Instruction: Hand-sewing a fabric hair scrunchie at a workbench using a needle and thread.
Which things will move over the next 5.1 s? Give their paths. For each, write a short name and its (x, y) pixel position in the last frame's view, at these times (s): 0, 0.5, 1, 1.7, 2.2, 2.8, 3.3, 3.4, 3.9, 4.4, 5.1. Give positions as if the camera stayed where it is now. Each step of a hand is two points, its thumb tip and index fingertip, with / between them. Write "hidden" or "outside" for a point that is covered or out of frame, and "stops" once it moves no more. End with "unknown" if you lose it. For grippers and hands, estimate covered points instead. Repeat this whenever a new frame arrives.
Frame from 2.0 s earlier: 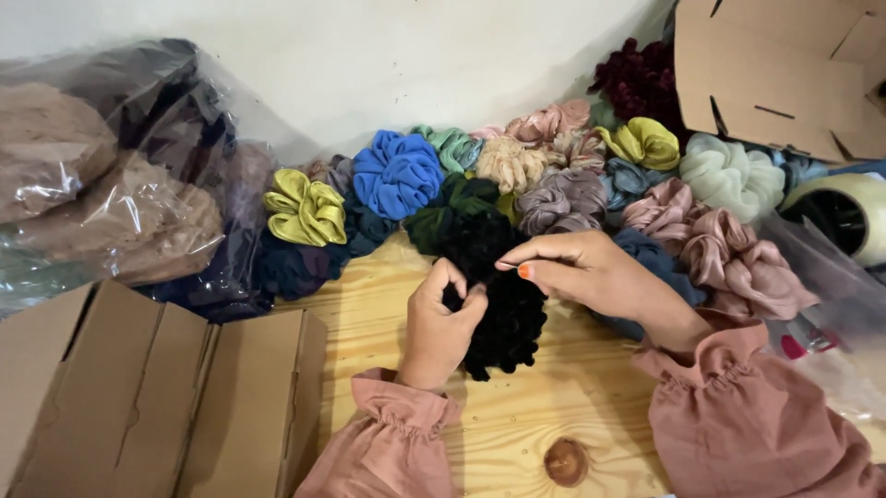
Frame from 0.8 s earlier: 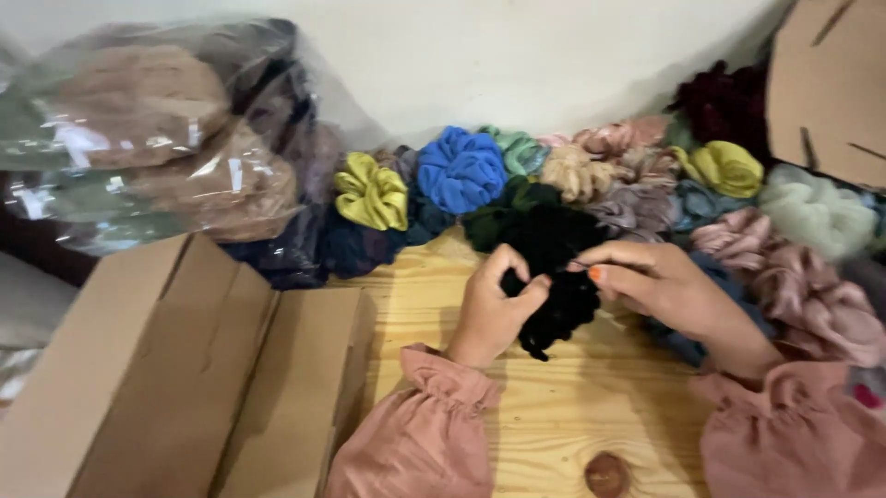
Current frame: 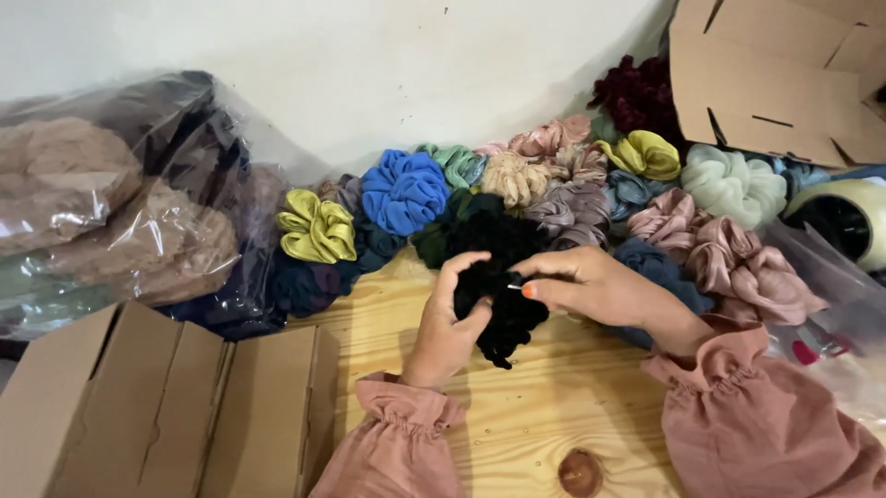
thin metal needle: (514, 286) (514, 281) (513, 281) (517, 275) (516, 269) (515, 268) (513, 276) (513, 278) (514, 272) (512, 280) (519, 264)
left hand: (487, 300)/(485, 254) (485, 309)/(494, 297) (497, 293)/(480, 293) (479, 303)/(463, 248) (482, 313)/(488, 293) (489, 312)/(486, 305) (480, 292)/(465, 298) (476, 292)/(462, 296) (481, 292)/(489, 264) (495, 290)/(472, 294) (466, 296)/(464, 265)
right hand: (529, 288)/(506, 280) (532, 281)/(506, 279) (529, 285)/(506, 281) (535, 280)/(511, 280) (534, 273)/(511, 272) (532, 273)/(510, 275) (533, 283)/(508, 277) (532, 283)/(504, 277) (531, 273)/(509, 275) (531, 282)/(510, 283) (537, 266)/(514, 260)

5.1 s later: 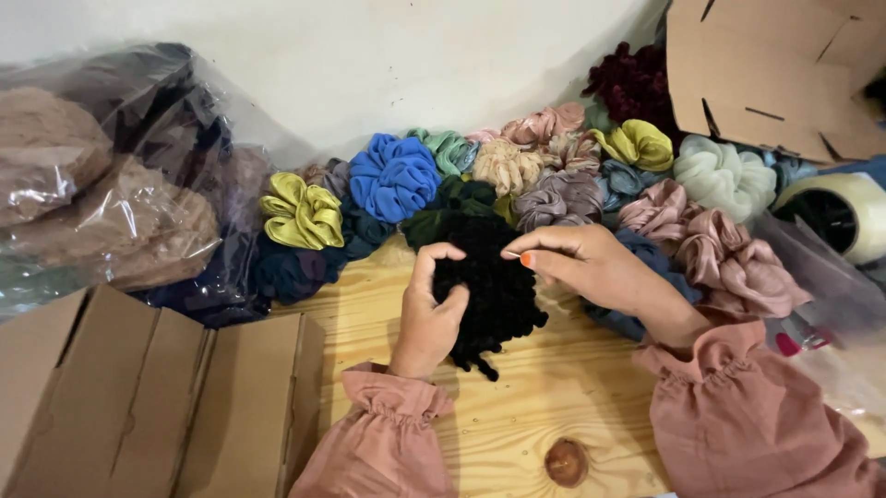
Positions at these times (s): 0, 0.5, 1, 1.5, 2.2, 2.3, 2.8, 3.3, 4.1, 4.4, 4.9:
thin metal needle: (512, 253) (503, 266) (489, 301) (496, 274) (498, 270) (499, 269) (502, 265) (501, 268) (507, 267) (499, 244) (479, 269)
left hand: (458, 285)/(456, 254) (466, 290)/(473, 254) (467, 266)/(454, 262) (468, 275)/(463, 232) (470, 280)/(459, 231) (467, 278)/(454, 229) (467, 275)/(420, 219) (474, 276)/(438, 246) (458, 286)/(462, 270) (464, 272)/(439, 257) (469, 224)/(444, 201)
right hand: (530, 256)/(508, 249) (522, 266)/(500, 260) (507, 297)/(476, 287) (514, 269)/(486, 268) (515, 266)/(489, 264) (515, 269)/(492, 265) (518, 266)/(493, 261) (519, 266)/(498, 264) (525, 270)/(499, 259) (522, 245)/(493, 233) (492, 272)/(468, 256)

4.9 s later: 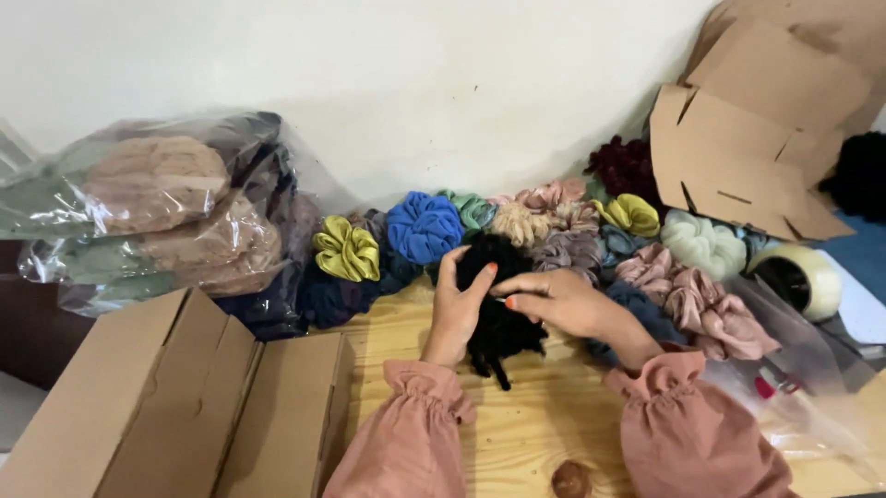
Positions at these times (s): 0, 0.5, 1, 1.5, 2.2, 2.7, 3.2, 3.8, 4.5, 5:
thin metal needle: (500, 299) (492, 289) (503, 286) (504, 297) (510, 290) (512, 287) (519, 279) (514, 283) (515, 282) (514, 289)
left hand: (492, 263)/(471, 245) (489, 293)/(464, 262) (482, 299)/(472, 264) (500, 294)/(479, 274) (480, 301)/(464, 272) (488, 299)/(477, 286) (480, 305)/(470, 279) (486, 291)/(484, 305) (497, 304)/(480, 291) (495, 308)/(492, 277)
right hand: (511, 301)/(491, 288) (505, 284)/(485, 284) (513, 282)/(499, 280) (511, 294)/(499, 293) (520, 288)/(506, 284) (525, 284)/(505, 277) (532, 278)/(511, 273) (526, 282)/(508, 277) stops

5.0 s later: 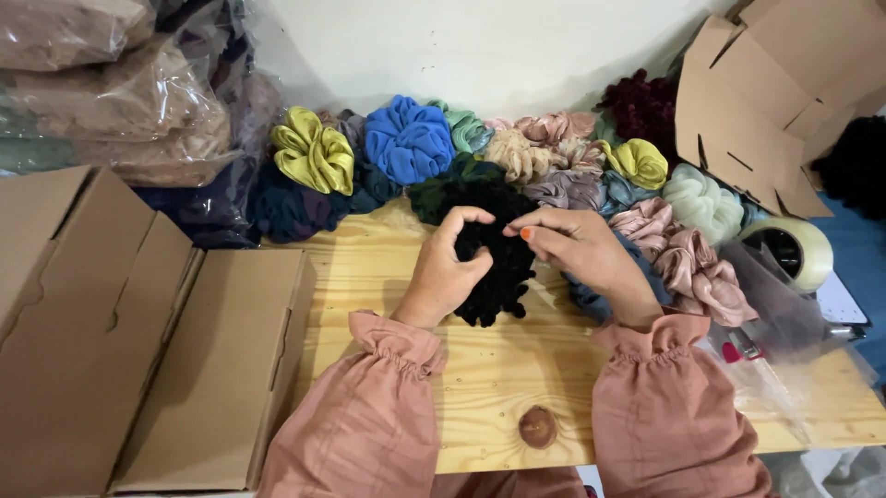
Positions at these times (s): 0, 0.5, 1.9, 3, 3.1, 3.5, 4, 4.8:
thin metal needle: (514, 230) (514, 233) (521, 221) (515, 226) (516, 224) (516, 227) (522, 221) (508, 255)
left hand: (488, 248)/(492, 212) (481, 250)/(498, 194) (482, 249)/(491, 235) (498, 245)/(474, 241) (500, 248)/(478, 240) (496, 244)/(466, 218) (494, 243)/(461, 213) (493, 256)/(509, 211)
right hand: (528, 228)/(511, 223) (524, 232)/(507, 219) (535, 223)/(517, 214) (532, 226)/(511, 221) (531, 227)/(510, 218) (528, 226)/(510, 220) (536, 226)/(519, 208) (525, 257)/(501, 245)

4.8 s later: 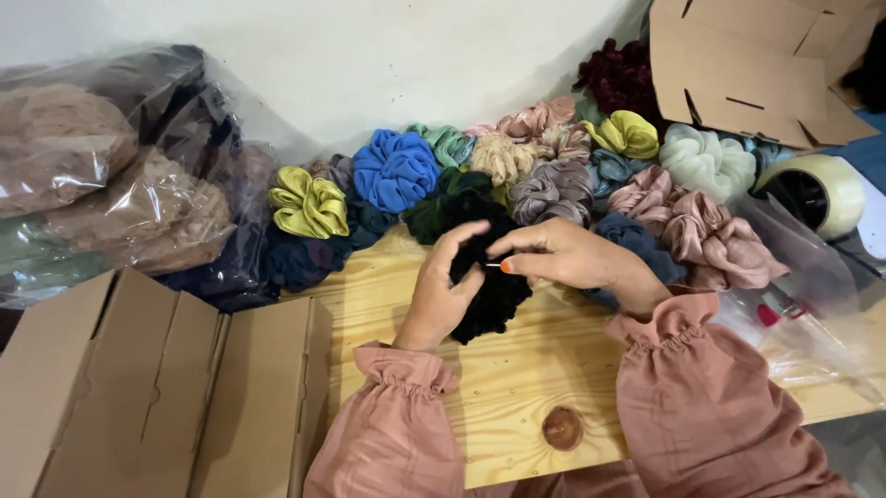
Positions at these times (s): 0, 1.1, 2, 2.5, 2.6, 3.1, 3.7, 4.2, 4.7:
black fuzzy scrunchie: (490, 277) (489, 273) (494, 278) (493, 280) (494, 281) (483, 264) (481, 274) (483, 268) (484, 251)
thin metal needle: (493, 264) (497, 236) (492, 238) (493, 237) (492, 239) (497, 233) (496, 238) (505, 227) (487, 222)
left hand: (482, 267)/(485, 222) (481, 252)/(466, 253) (478, 265)/(465, 213) (485, 262)/(475, 243) (471, 246)/(468, 247) (458, 261)/(447, 245) (467, 243)/(460, 239) (469, 264)/(443, 228) (475, 216)/(458, 214)
right hand: (509, 262)/(485, 256) (516, 233)/(490, 230) (507, 231)/(484, 227) (505, 235)/(488, 234) (507, 234)/(484, 232) (514, 231)/(491, 228) (508, 237)/(490, 234) (515, 228)/(497, 221) (496, 220)/(479, 213)

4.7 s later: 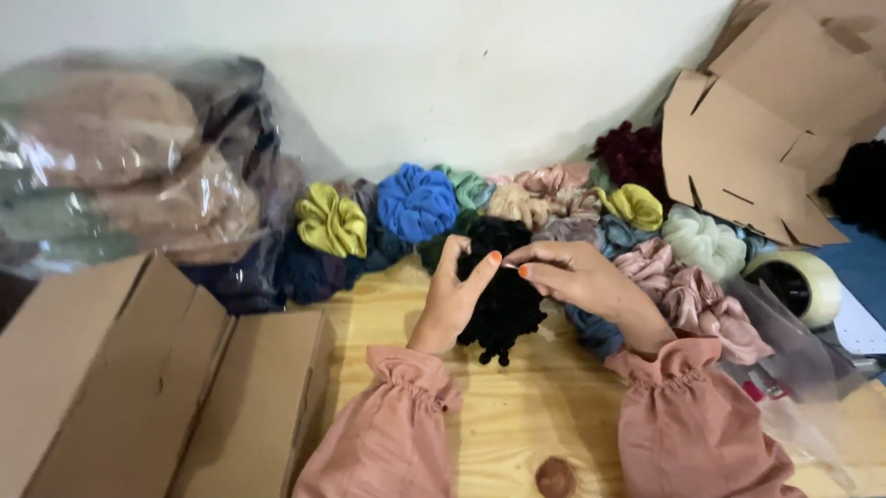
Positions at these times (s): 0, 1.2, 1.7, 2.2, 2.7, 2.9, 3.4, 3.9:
thin metal needle: (511, 266) (523, 250) (521, 254) (521, 257) (527, 251) (525, 259) (527, 257) (518, 273)
left hand: (496, 258)/(479, 253) (491, 278)/(498, 266) (502, 270)/(485, 274) (487, 270)/(471, 247) (490, 269)/(501, 241) (488, 272)/(500, 259) (484, 276)/(493, 271) (500, 265)/(479, 266)
right hand: (521, 265)/(504, 256) (537, 248)/(520, 244) (536, 253)/(516, 247) (539, 259)/(518, 252) (539, 252)/(519, 247) (535, 257)/(521, 254) (537, 256)/(522, 252) (528, 275)/(516, 262)

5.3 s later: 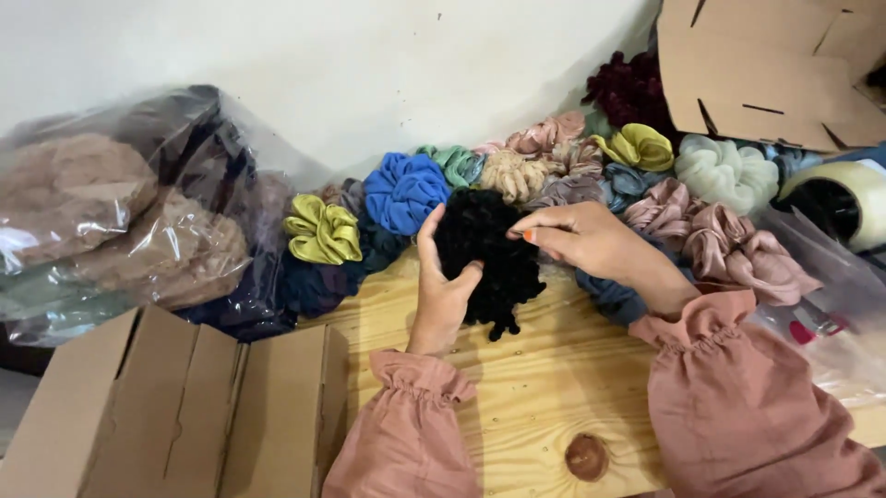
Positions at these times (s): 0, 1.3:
left hand: (475, 262)/(435, 203) (472, 260)/(457, 244)

